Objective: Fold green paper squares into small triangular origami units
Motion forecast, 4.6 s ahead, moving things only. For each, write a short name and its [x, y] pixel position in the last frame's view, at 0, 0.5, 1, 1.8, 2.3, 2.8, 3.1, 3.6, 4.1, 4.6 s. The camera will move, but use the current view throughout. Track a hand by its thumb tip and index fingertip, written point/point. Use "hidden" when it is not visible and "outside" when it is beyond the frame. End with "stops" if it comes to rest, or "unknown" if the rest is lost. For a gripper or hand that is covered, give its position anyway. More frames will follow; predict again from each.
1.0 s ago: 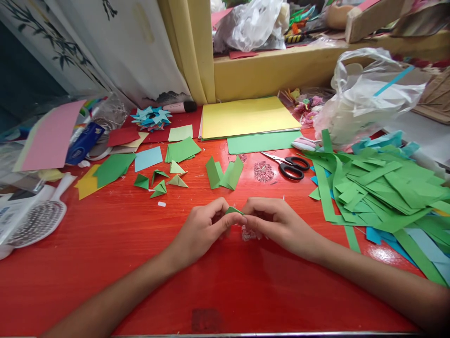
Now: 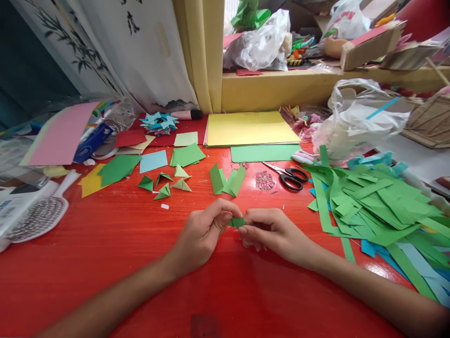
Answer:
small green folded paper triangle: [237, 222] [235, 202] [170, 175] stops
creased green paper square: [235, 181] [235, 181] [235, 181] [235, 181] [255, 209] [247, 211] [240, 210] [238, 223] [243, 226] [246, 228]
half-folded green paper: [218, 179] [218, 179] [218, 179] [218, 179] [213, 203] [214, 200] stops
left hand: [228, 213]/[236, 219] [216, 205]/[221, 213] [231, 223]/[241, 225] [221, 204]/[229, 190] [228, 225]/[251, 210] [234, 222]/[241, 209] [223, 209]/[223, 188] [227, 206]/[222, 201] [224, 211]/[230, 213] [229, 223]/[243, 219]
right hand: [240, 229]/[249, 244] [247, 206]/[246, 218] [245, 208]/[243, 220] [249, 204]/[243, 213] [249, 205]/[239, 196] [249, 213]/[237, 208] [250, 203]/[237, 204] [248, 204]/[237, 212] [248, 202]/[247, 217] [247, 203]/[247, 216]

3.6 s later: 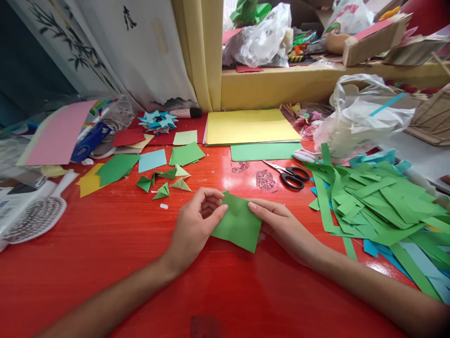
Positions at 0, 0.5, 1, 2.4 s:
creased green paper square: [238, 223] [243, 226] [246, 228] [248, 230]
left hand: [227, 206]/[222, 201] [224, 211]/[229, 213] [228, 223]/[243, 219] [231, 226]/[248, 222]
right hand: [248, 204]/[237, 212] [248, 202]/[247, 216] [247, 202]/[247, 216] [247, 204]/[242, 215]

